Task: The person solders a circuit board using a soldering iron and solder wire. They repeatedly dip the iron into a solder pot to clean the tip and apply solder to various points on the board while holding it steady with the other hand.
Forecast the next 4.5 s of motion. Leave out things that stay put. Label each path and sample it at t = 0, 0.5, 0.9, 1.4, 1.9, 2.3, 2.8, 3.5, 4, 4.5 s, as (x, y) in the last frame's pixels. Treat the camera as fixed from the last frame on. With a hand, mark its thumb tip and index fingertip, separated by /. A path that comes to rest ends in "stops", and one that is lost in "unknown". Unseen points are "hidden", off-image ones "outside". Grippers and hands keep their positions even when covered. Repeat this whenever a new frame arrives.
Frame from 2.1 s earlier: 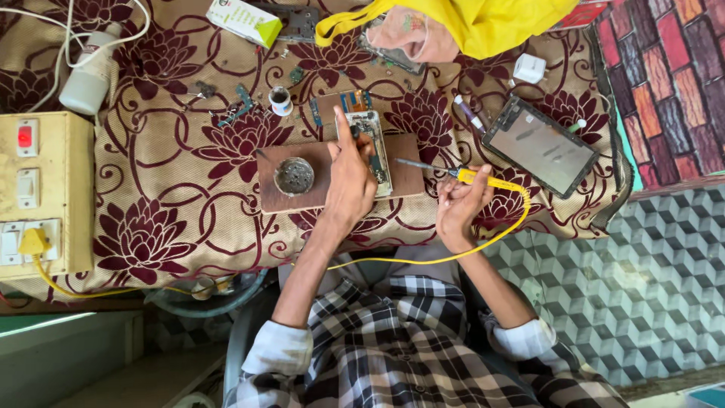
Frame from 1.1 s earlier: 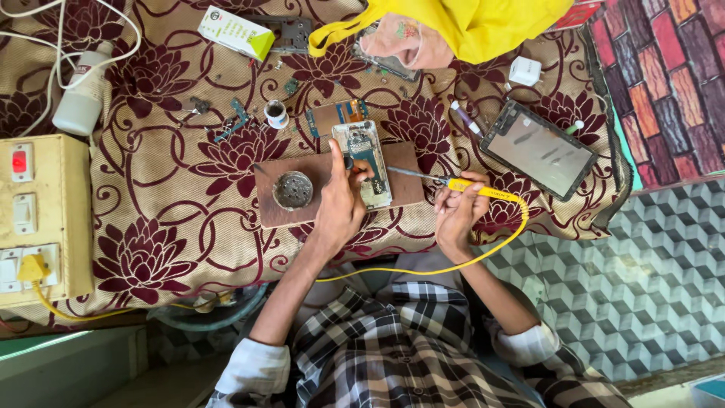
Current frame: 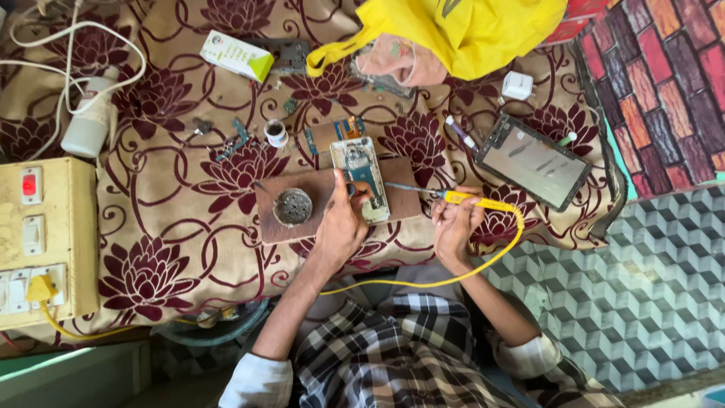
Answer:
small screwdriver with gray cap: (351, 189) (357, 196) (358, 198) (357, 198) (358, 198) (357, 199) (361, 202) (361, 204) (359, 194) (357, 195)
left hand: (356, 210)/(334, 167) (361, 211)/(344, 174) (361, 211)/(343, 173) (359, 206)/(342, 178) (359, 206)/(345, 179) (360, 203)/(345, 178) (363, 208)/(350, 182) (361, 212)/(350, 187) (359, 211)/(348, 179) (358, 206)/(345, 176)
right hand: (477, 201)/(460, 194) (479, 201)/(462, 192) (480, 202)/(461, 193) (481, 202)/(462, 192) (481, 204)/(464, 193) (481, 203)/(463, 191) (478, 202)/(466, 192) (472, 197)/(463, 193) (469, 195)/(465, 196) (464, 193)/(462, 202)

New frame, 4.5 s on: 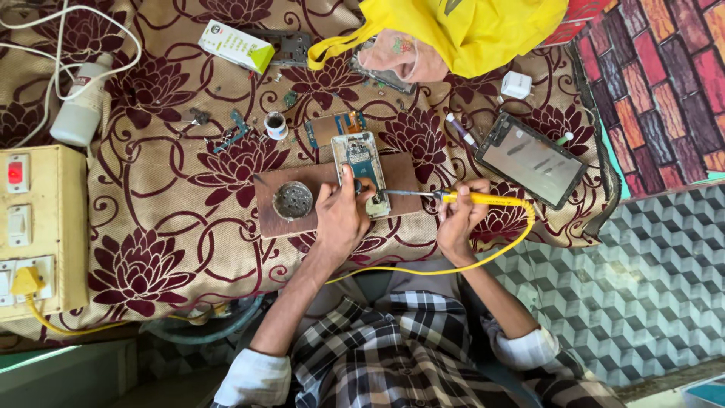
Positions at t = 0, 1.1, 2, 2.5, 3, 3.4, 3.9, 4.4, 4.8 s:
yellow soldering iron: (452, 197) (434, 173) (423, 159) (427, 159) (429, 168) (449, 195) (447, 193) (441, 199) (437, 200)
right hand: (465, 185)/(463, 193) (426, 165)/(433, 172) (406, 163)/(418, 162) (406, 160)/(419, 162) (422, 157)/(433, 163) (459, 182)/(462, 191) (453, 182)/(456, 191) (451, 188)/(455, 194) (445, 188)/(450, 194)

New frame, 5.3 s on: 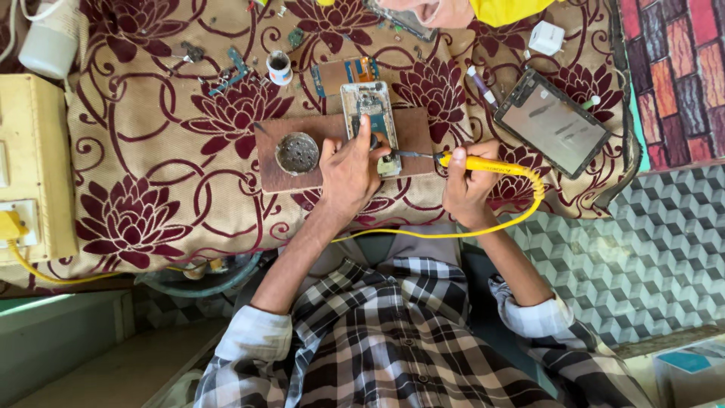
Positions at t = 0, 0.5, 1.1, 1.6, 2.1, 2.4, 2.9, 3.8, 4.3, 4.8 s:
yellow soldering iron: (452, 161) (455, 160) (448, 163) (396, 173) (356, 177) (353, 188) (372, 181) (364, 188) (367, 170) (375, 170)
small screwdriver with gray cap: (373, 141) (375, 142) (327, 196) (257, 184) (271, 183) (281, 189) (289, 192) stops
left hand: (367, 157)/(359, 123) (369, 151)/(365, 119) (331, 182)/(315, 174) (299, 185)/(242, 159) (311, 181)/(264, 158) (309, 180)/(266, 158) (307, 181)/(267, 158) (305, 181)/(266, 156) (306, 183)/(267, 157) (311, 182)/(265, 161)
right hand: (456, 153)/(463, 158) (449, 149)/(459, 157) (441, 156)/(454, 161) (389, 171)/(396, 165) (341, 173)/(351, 167) (344, 185)/(355, 181) (371, 178)/(374, 177) (361, 179)/(365, 176) (366, 170)/(368, 170) (375, 169)/(378, 166)

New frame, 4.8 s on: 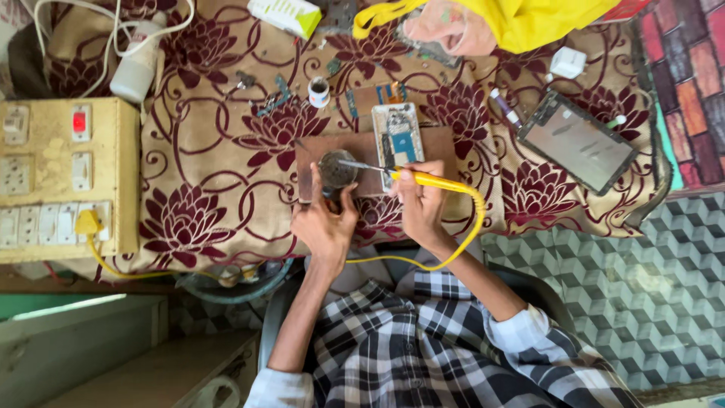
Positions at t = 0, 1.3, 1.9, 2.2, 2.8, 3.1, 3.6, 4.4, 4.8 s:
yellow soldering iron: (409, 176) (506, 179) (500, 184) (499, 182) (485, 175) stops
small screwdriver with gray cap: (330, 192) (400, 157) (384, 162) (380, 162) (386, 167) (378, 165) (385, 164) (385, 163) (390, 161)
left hand: (349, 186)/(310, 164) (401, 176)/(405, 130) (391, 165)/(381, 135) (389, 164)/(379, 135) (386, 176)/(377, 132) (385, 177)/(374, 132) (388, 177)/(378, 130) (385, 167)/(376, 130) (390, 166)/(380, 128)
right hand: (409, 175)/(411, 173) (519, 183)/(509, 174) (517, 185)/(505, 179) (516, 184)/(505, 179) (499, 162)/(493, 170) (496, 164)/(496, 166) (499, 163)/(494, 172) stops

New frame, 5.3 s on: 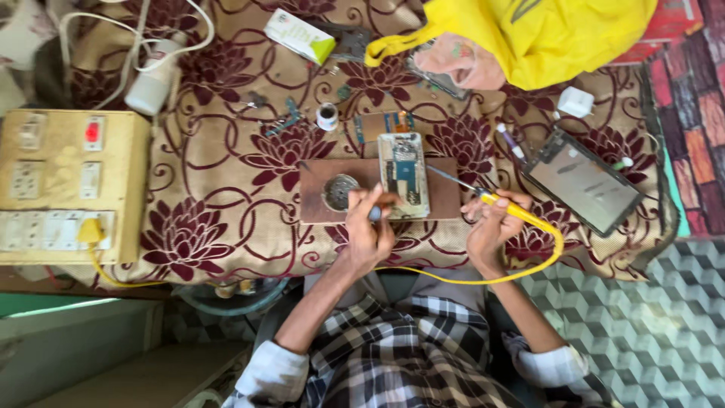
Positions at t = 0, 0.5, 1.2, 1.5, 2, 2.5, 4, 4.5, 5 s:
yellow soldering iron: (491, 199) (443, 215) (482, 299) (497, 318) (492, 318) (505, 323) (492, 198) (498, 202) (494, 205)
round metal solder tin: (340, 193) (338, 192) (410, 228) (417, 237) (421, 232) (434, 240) (344, 174) stops
small screwdriver with gray cap: (375, 213) (379, 235) (387, 283) (392, 301) (418, 304) hidden (368, 167) (376, 177) (375, 180)
left hand: (384, 201)/(384, 188) (353, 211)/(306, 172) (419, 249)/(401, 229) (422, 259)/(391, 239) (423, 245)/(409, 230) (412, 260)/(419, 239) (381, 166)/(352, 144) (380, 175)/(372, 143) (377, 180)/(376, 151)
right hand: (503, 198)/(500, 192) (442, 217)/(450, 207) (484, 322)/(497, 288) (498, 338)/(512, 307) (493, 326)/(506, 299) (514, 333)/(519, 303) (510, 201)/(499, 188) (519, 203)/(502, 196) (515, 206)/(498, 198)

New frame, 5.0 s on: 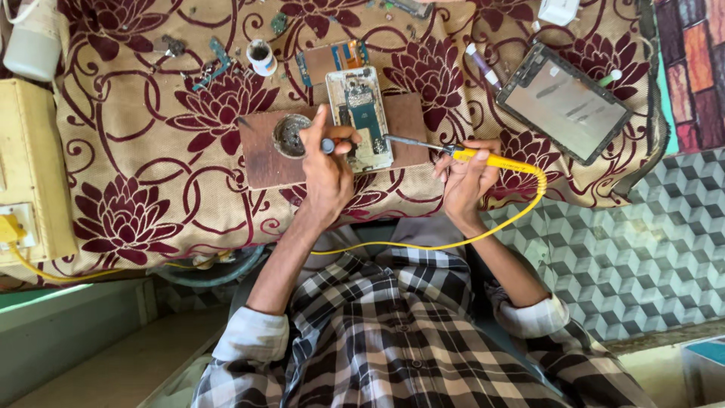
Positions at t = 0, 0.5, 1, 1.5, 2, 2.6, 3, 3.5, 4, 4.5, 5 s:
yellow soldering iron: (464, 155) (458, 160) (466, 156) (470, 156) (472, 154) (475, 153) (470, 157) (479, 157) (479, 157) (484, 157) (478, 159)
opened phone with circuit board: (359, 119) (359, 119) (359, 119) (361, 120) (353, 118) (356, 122) (353, 136) (363, 127) (363, 123) (380, 130) (379, 136)
small screwdriver with gray cap: (328, 145) (339, 147) (335, 144) (352, 125) (349, 132) (351, 146) (322, 100) (332, 98) (334, 92) (348, 104) (366, 118)
left hand: (333, 144)/(321, 111) (338, 157)/(334, 102) (341, 148)/(336, 108) (357, 135)/(363, 103) (350, 148)/(358, 114) (358, 143)/(365, 134) (344, 117)/(332, 123) (353, 118)/(351, 128) (361, 127)/(351, 120) (356, 113)/(356, 113) (368, 127)/(341, 89)
right hand: (487, 154)/(469, 147) (483, 162)/(466, 150) (490, 159)/(472, 147) (494, 155)/(476, 145) (495, 155)/(478, 146) (502, 157)/(484, 142) (494, 158)/(477, 146) (502, 159)/(485, 148) stops

